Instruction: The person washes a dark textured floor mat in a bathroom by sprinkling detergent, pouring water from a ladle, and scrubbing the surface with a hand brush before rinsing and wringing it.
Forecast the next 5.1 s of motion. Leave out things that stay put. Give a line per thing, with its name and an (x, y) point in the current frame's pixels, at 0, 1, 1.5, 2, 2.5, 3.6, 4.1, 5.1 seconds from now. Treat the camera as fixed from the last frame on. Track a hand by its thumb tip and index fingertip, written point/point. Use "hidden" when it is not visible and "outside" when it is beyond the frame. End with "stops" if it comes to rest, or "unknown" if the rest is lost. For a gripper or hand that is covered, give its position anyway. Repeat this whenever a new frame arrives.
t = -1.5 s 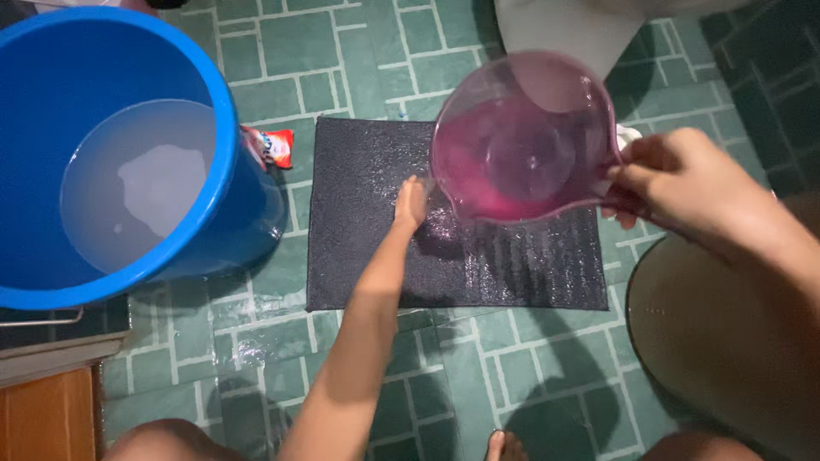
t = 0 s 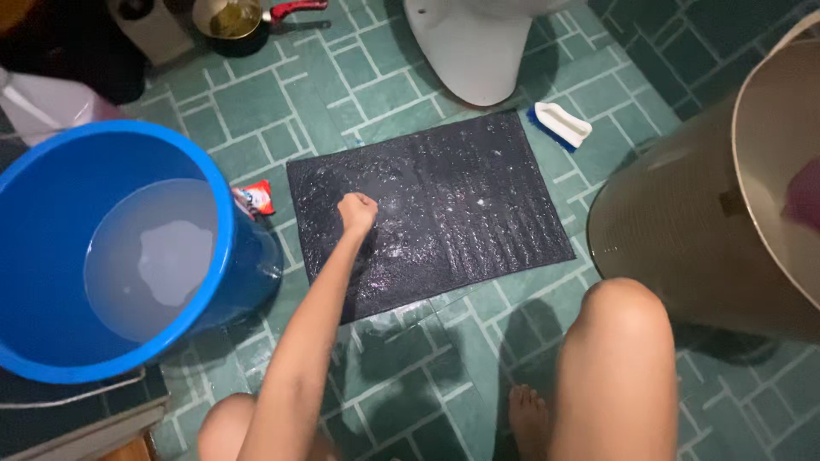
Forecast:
white scrub brush with blue bristles: (560, 125) (535, 138) (384, 191) (420, 181) (492, 127) (420, 166) (479, 150) (657, 32)
dark textured floor mat: (429, 213) (429, 213) (422, 209) (427, 215) (422, 207) (414, 203) (419, 206) (416, 211)
left hand: (370, 201)/(370, 202) (327, 240)/(314, 234) (361, 292)/(305, 248) (362, 296)/(308, 247) (362, 296)/(308, 248) (361, 291)/(306, 243) (362, 295)/(306, 246) (362, 301)/(308, 253)
right hand: (637, 126)/(635, 130) (535, 140)/(547, 137) (386, 202)/(393, 184) (426, 179)/(424, 166) (498, 135)/(498, 124) (431, 170)/(425, 158) (479, 138)/(474, 123) (579, 25)/(600, 7)

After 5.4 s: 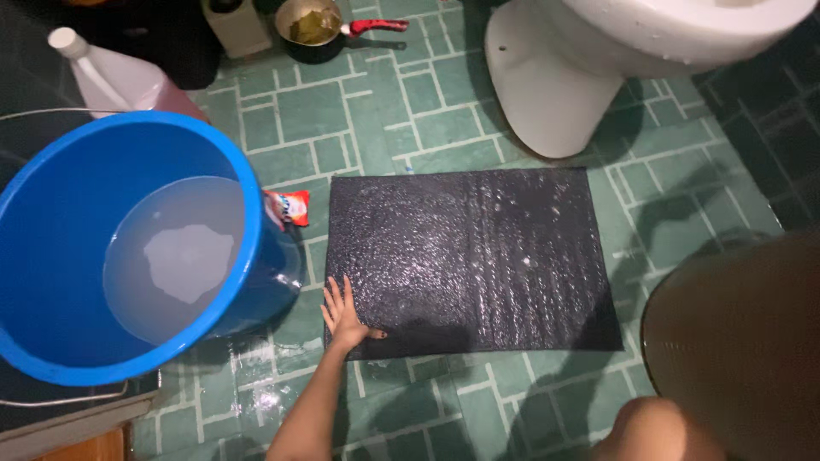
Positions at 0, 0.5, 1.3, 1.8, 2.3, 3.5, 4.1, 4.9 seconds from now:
white scrub brush with blue bristles: (685, 134) (529, 116) (406, 287) (404, 278) (409, 272) (332, 285) (342, 246) (457, 183)
dark textured floor mat: (468, 261) (468, 261) (468, 261) (468, 261) (468, 261) (468, 261) (468, 261) (462, 285)
left hand: (384, 338)/(340, 275) (387, 343)/(346, 279) (386, 346)/(342, 284) (387, 344)/(344, 283) (383, 344)/(340, 284) (367, 353)/(340, 290) (369, 353)/(334, 284) (364, 369)/(332, 297)
right hand: (750, 93)/(788, 85) (547, 118)/(523, 110) (409, 294)/(408, 274) (417, 303)/(409, 260) (424, 296)/(408, 257) (343, 287)/(366, 264) (340, 270)/(361, 240) (442, 201)/(464, 180)

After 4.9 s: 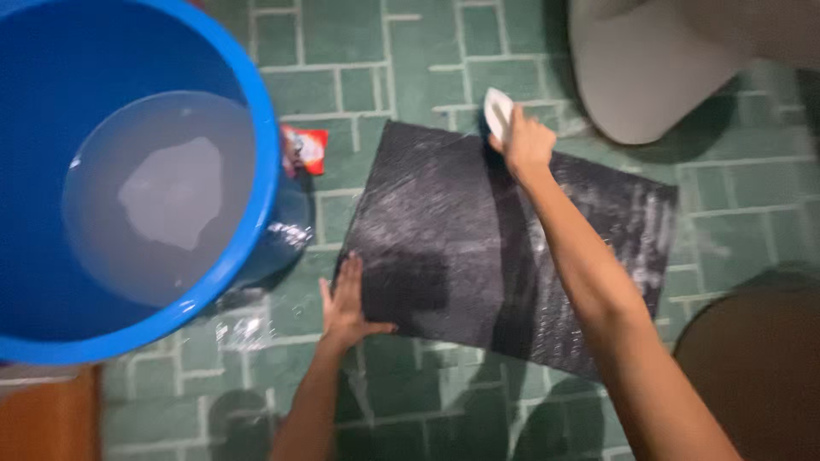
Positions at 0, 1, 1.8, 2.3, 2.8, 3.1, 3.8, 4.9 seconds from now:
white scrub brush with blue bristles: (501, 120) (379, 147) (507, 132) (466, 182) (431, 159) (739, 241) (629, 166) (420, 292)
dark textured floor mat: (506, 251) (512, 253) (519, 243) (525, 240) (533, 234) (537, 237) (526, 226) (512, 270)
left hand: (391, 336)/(352, 260) (401, 346)/(363, 275) (397, 327)/(351, 252) (399, 321)/(357, 250) (401, 318)/(360, 240) (403, 314)/(364, 236) (400, 311)/(353, 237) (325, 288)/(329, 246)
right hand: (481, 143)/(510, 115) (391, 189)/(411, 163) (495, 161)/(529, 142) (463, 216)/(496, 190) (426, 191)/(451, 155) (673, 191)/(701, 188) (601, 173)/(642, 164) (410, 324)/(419, 311)

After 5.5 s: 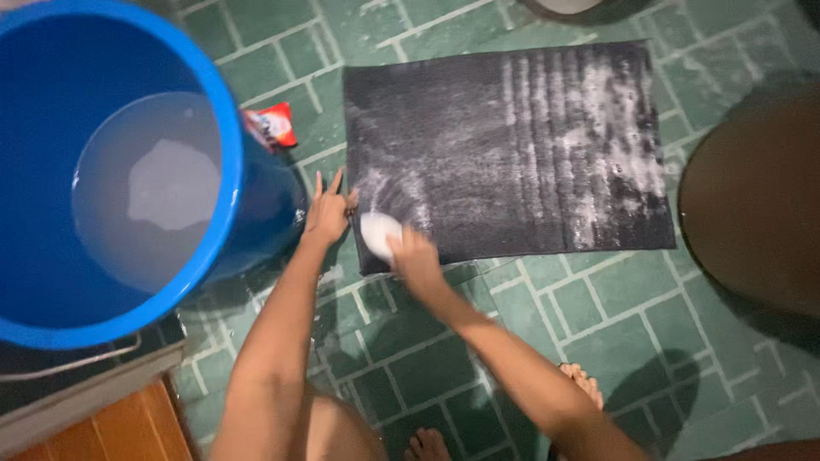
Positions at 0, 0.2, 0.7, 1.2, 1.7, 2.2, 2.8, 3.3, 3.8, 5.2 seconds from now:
white scrub brush with blue bristles: (384, 238) (390, 245) (444, 188) (415, 223) (531, 243) (596, 280) (645, 241) (604, 200) (446, 162) (598, 83)
dark textured floor mat: (507, 156) (495, 169) (495, 170) (517, 186) (521, 195) (489, 196) (491, 201) (493, 207) (506, 200) (498, 166)
left hand: (348, 214)/(353, 204) (340, 224)/(354, 214) (364, 237)/(352, 206) (386, 218)/(346, 196) (355, 202)/(340, 195) (353, 237)/(369, 190) (360, 254)/(373, 203) (372, 246)/(388, 205) (379, 245)/(393, 201) (533, 222)/(488, 155)
right hand: (389, 266)/(391, 240) (397, 249)/(400, 229) (447, 208)/(464, 178) (405, 247)/(432, 225) (514, 264)/(554, 249) (590, 290)/(629, 283) (635, 243)/(674, 240) (598, 216)/(630, 203) (450, 183)/(474, 157) (586, 108)/(614, 92)

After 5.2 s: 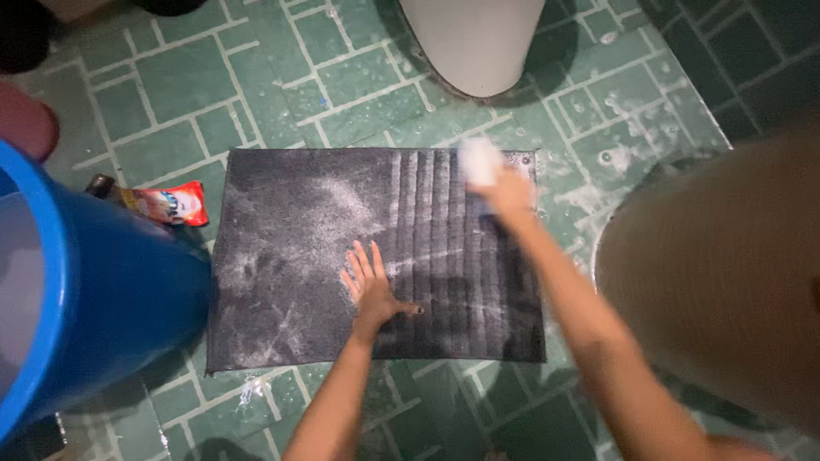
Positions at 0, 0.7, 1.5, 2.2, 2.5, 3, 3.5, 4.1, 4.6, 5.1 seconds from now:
white scrub brush with blue bristles: (480, 166) (475, 199) (249, 333) (241, 319) (260, 318) stops
dark textured floor mat: (379, 255) (366, 251) (277, 320) (256, 320) stops
left hand: (418, 314)/(367, 245) (444, 330)/(405, 255) (312, 358)/(216, 377) (314, 353)/(224, 366) (311, 350)/(220, 364) (313, 347)/(224, 364) (315, 343)/(226, 357) (316, 344)/(227, 355) (318, 349)/(233, 354) (308, 343)/(222, 348)
right hand: (465, 193)/(491, 178) (458, 223)/(489, 199) (272, 344)/(238, 317) (250, 341)/(226, 312) (230, 238)/(230, 235) (229, 228)/(227, 221) (264, 212)/(263, 206) (235, 225)/(238, 219) (291, 201)/(289, 197) (304, 220)/(306, 217)

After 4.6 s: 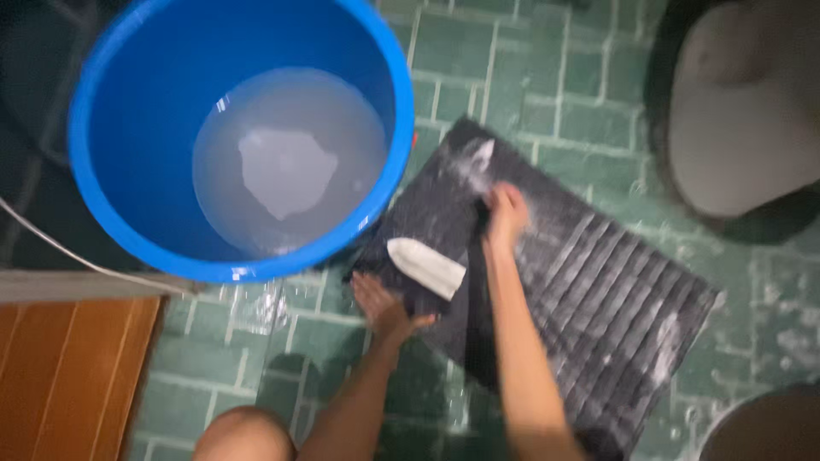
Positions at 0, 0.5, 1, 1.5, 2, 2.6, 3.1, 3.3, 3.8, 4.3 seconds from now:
white scrub brush with blue bristles: (427, 268) (427, 268) (427, 268) (401, 265) (436, 172) (416, 164) (402, 218) (512, 149) (493, 229) (484, 225)
dark textured floor mat: (532, 288) (532, 288) (532, 288) (532, 288) (532, 288) (532, 288) (532, 288) (532, 288) (541, 323) (537, 321)
left hand: (434, 319)/(368, 275) (438, 310)/(366, 265) (421, 317)/(352, 270) (423, 310)/(347, 271) (418, 319)/(347, 274) (416, 326)/(345, 279) (412, 329)/(345, 280) (408, 336)/(344, 286) (408, 324)/(342, 275) (407, 325)/(340, 276)
right hand: (498, 191)/(498, 186) (510, 215)/(509, 213) (445, 209)/(452, 187) (403, 287)/(388, 244) (437, 196)/(450, 156) (428, 194)/(446, 170) (441, 188)/(460, 167) (479, 167)/(515, 150) (484, 262)/(511, 242) (475, 260)/(507, 237)

